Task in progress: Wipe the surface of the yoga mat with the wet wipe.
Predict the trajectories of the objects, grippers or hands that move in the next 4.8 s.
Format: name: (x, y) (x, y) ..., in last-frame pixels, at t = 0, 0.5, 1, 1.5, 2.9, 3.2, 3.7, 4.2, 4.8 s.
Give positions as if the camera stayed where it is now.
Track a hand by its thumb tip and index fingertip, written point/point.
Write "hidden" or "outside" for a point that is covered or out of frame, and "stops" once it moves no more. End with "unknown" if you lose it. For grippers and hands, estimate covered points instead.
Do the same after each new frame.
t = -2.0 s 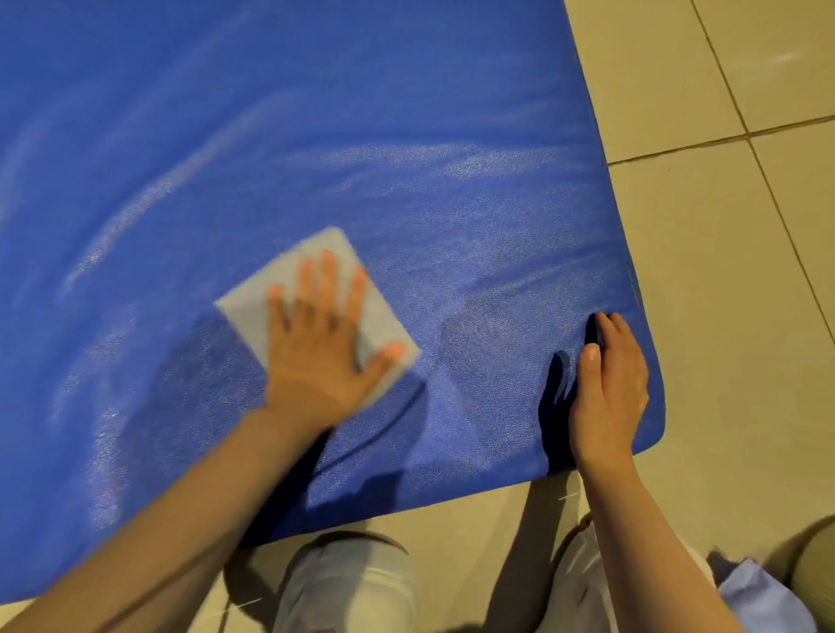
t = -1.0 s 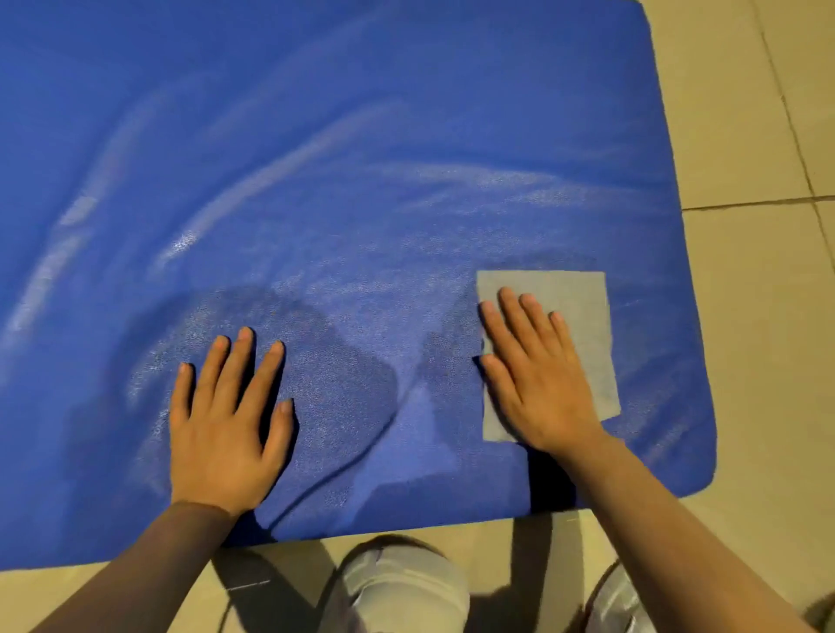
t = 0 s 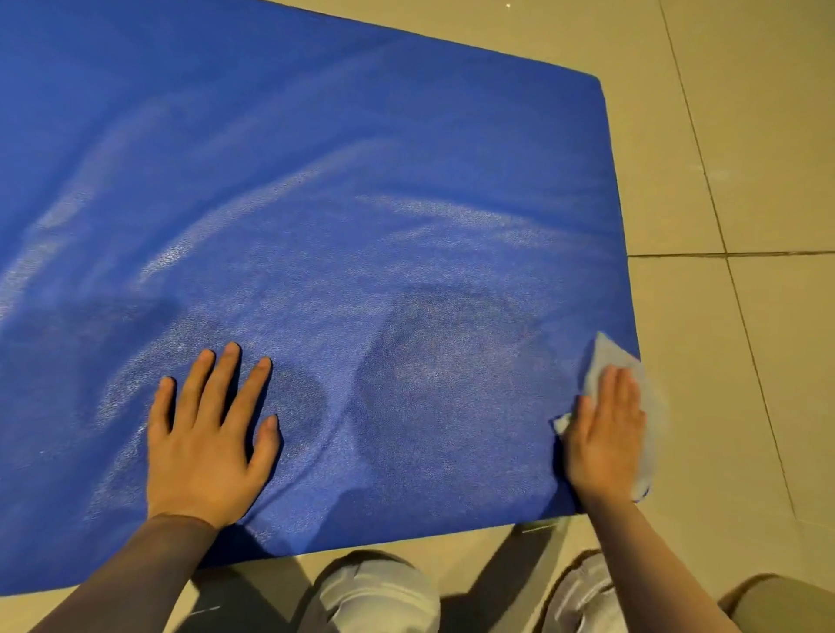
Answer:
white wet wipe: (613, 411) (356, 340) (476, 221) (468, 195) (574, 105) (423, 96) (572, 126) (512, 92) (478, 94)
left hand: (271, 410)/(257, 360) (271, 414)/(256, 364) (271, 409)/(257, 364) (269, 405)/(255, 367) (344, 211)/(311, 181) (348, 214)/(313, 187) stops
right hand: (584, 396)/(603, 377) (313, 365)/(313, 322) (444, 205)/(468, 184) (425, 196)/(434, 165) (563, 82)/(577, 69) (392, 81)/(390, 58) (557, 101)/(580, 86) (464, 92)/(486, 54) (447, 86)/(449, 66)

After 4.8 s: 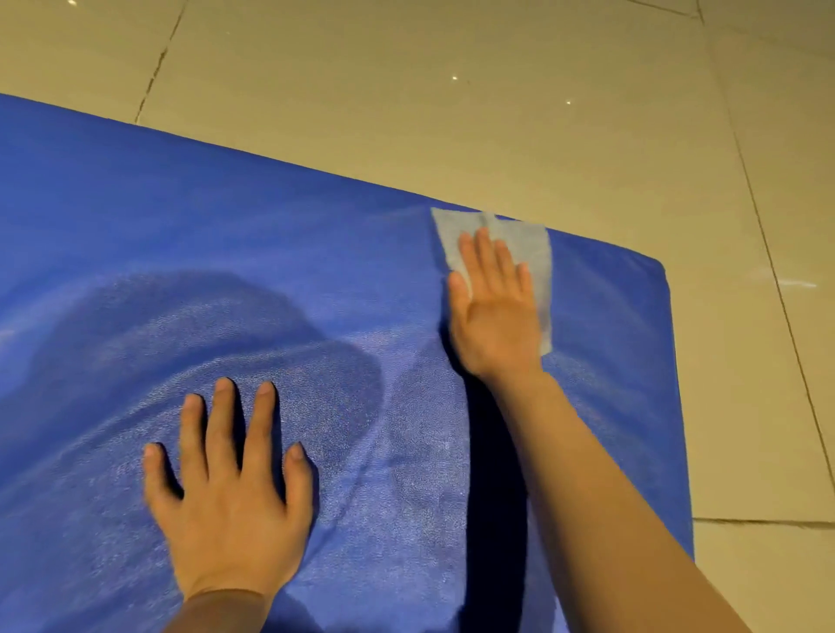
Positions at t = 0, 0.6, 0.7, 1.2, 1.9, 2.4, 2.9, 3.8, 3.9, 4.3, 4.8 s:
white wet wipe: (498, 281) (372, 336) (499, 336) (441, 380) (434, 441) (660, 538) (573, 557) outside outside outside outside
left hand: (287, 446)/(254, 388) (283, 445)/(252, 391) (284, 446)/(254, 388) (287, 447)/(254, 389) (288, 449)/(259, 388) (282, 571)/(262, 493) outside/(229, 581) stops
right hand: (456, 274)/(468, 237) (326, 349)/(330, 305) (458, 339)/(463, 290) (398, 386)/(406, 346) (386, 477)/(407, 414) (638, 543)/(667, 491) (535, 572)/(545, 512) outside outside outside outside

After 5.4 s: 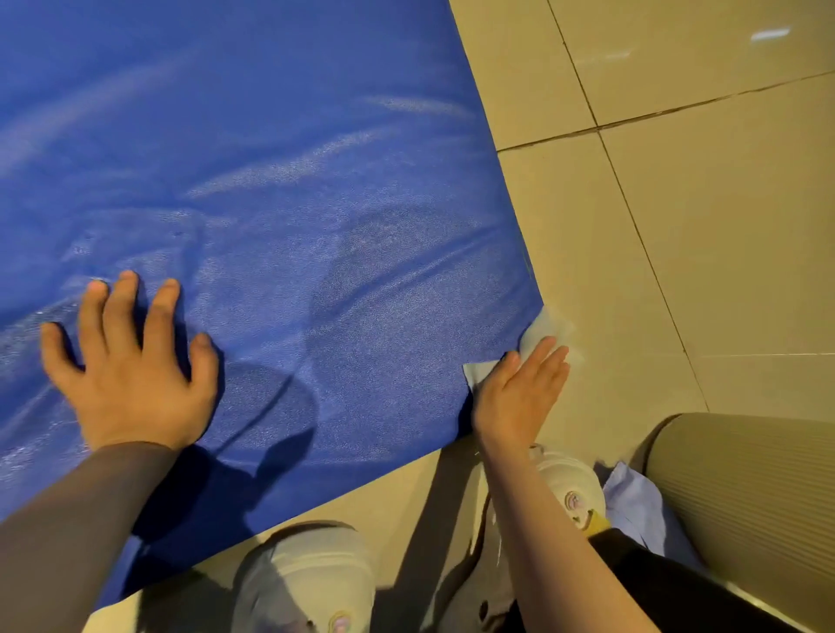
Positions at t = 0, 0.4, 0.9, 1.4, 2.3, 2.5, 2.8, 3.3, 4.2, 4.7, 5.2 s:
white wet wipe: (522, 360) (304, 399) (184, 444) (357, 234) (99, 357) (236, 232) (203, 184) (336, 108) (45, 21) outside outside
left hand: (193, 332)/(160, 289) (195, 339)/(162, 294) outside outside outside outside outside outside outside outside outside
right hand: (519, 353)/(550, 343) (270, 444)/(268, 387) (159, 511)/(129, 459) (293, 229)/(342, 202) (23, 402)/(50, 347) (176, 246)/(195, 201) (141, 181)/(165, 133) (288, 97)/(319, 62) outside outside outside

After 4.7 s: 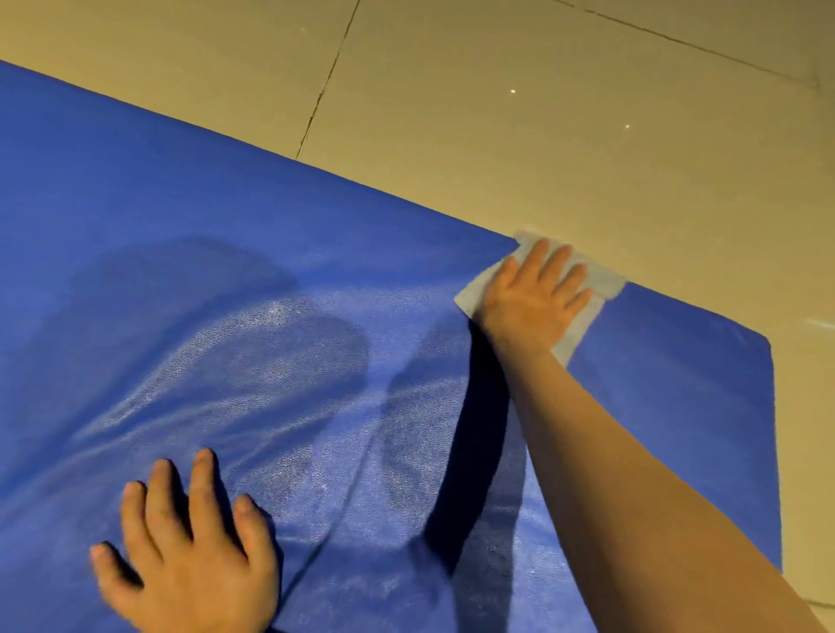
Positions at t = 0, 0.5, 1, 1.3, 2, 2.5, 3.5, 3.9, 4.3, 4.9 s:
white wet wipe: (540, 295) (657, 352) (438, 343) (706, 369) (529, 370) (586, 433) (391, 524) outside outside outside
left hand: (233, 494)/(199, 455) (234, 499)/(194, 455) (231, 506)/(191, 458) (234, 509)/(191, 464) (233, 508)/(191, 460) (236, 506)/(195, 457) (242, 504)/(204, 456) (250, 536)/(213, 474) outside/(160, 630) outside/(156, 630)
right hand: (514, 262)/(550, 244) (626, 327)/(661, 303) (389, 354)/(400, 307) (682, 336)/(724, 322) (484, 376)/(507, 334) (563, 424)/(578, 386) (341, 560)/(357, 492) outside outside/(357, 600) outside

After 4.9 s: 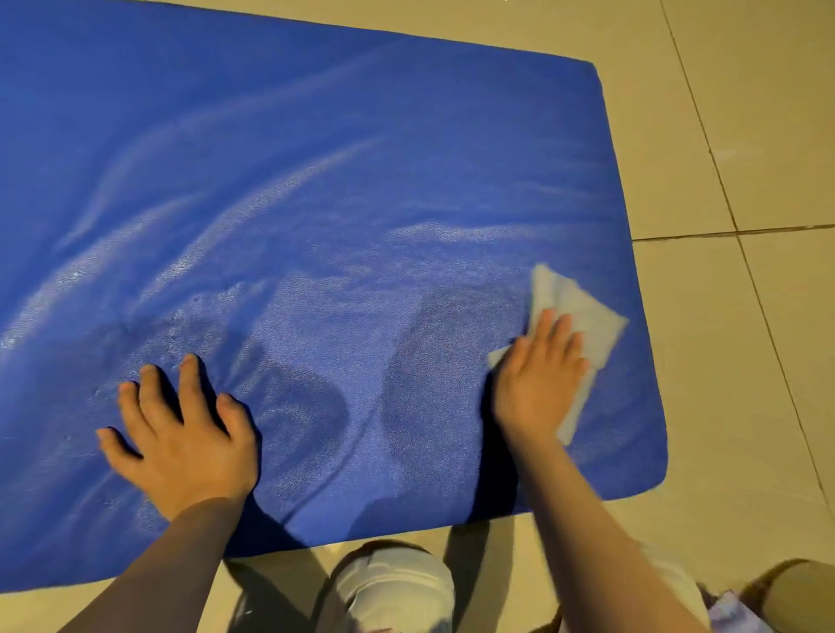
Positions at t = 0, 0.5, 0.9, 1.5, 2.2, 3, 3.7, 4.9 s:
white wet wipe: (564, 347) (597, 376) (458, 420) (618, 411) (441, 458) (585, 347) (592, 286) (407, 456)
blue yoga mat: (313, 274) (313, 274) (313, 274) (313, 274) (313, 274) (313, 274) (313, 274) (216, 293)
left hand: (218, 399)/(182, 365) (215, 397)/(180, 363) (215, 397)/(180, 362) (213, 394)/(178, 360) (217, 395)/(181, 359) (212, 393)/(176, 360) (218, 396)/(185, 363) (161, 565)/(210, 515)
right hand: (524, 338)/(549, 321) (556, 372)/(586, 341) (418, 428)/(432, 388) (598, 427)/(612, 389) (464, 508)/(432, 465) (558, 351)/(586, 326) (581, 289)/(609, 267) (321, 624)/(328, 450)

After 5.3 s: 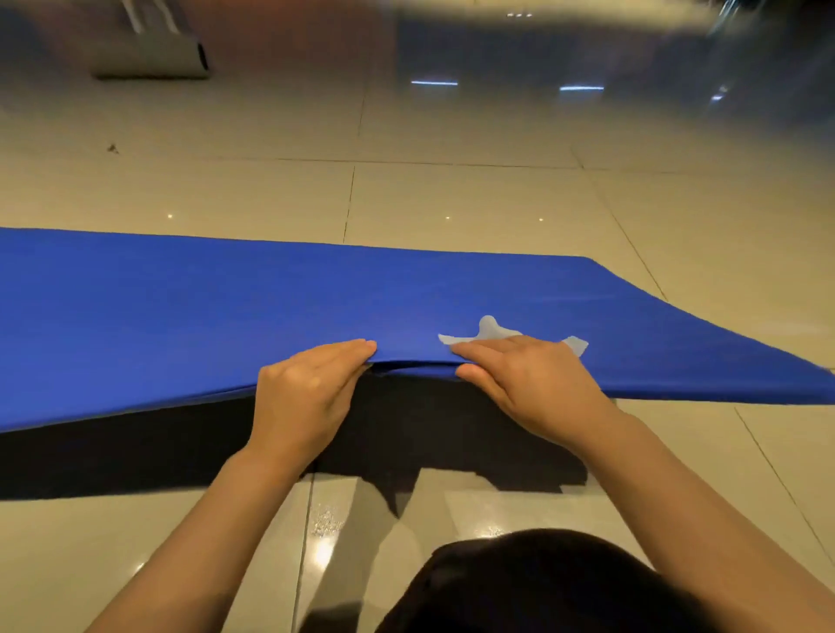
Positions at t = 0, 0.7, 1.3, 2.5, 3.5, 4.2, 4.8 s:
white wet wipe: (509, 339) (662, 446) (666, 467) (599, 451) (541, 440) (552, 392) (640, 402)
blue yoga mat: (372, 320) (461, 370) (468, 372) (460, 376) stops
left hand: (364, 359)/(368, 343) (566, 468)/(562, 473) (553, 516)/(565, 514) (401, 438)/(390, 414) stops
right hand: (457, 361)/(448, 347) (637, 469)/(619, 461) (632, 477)/(625, 461) (577, 445)/(597, 425) (517, 424)/(543, 415) (528, 376)/(553, 365) (616, 381)/(648, 381)

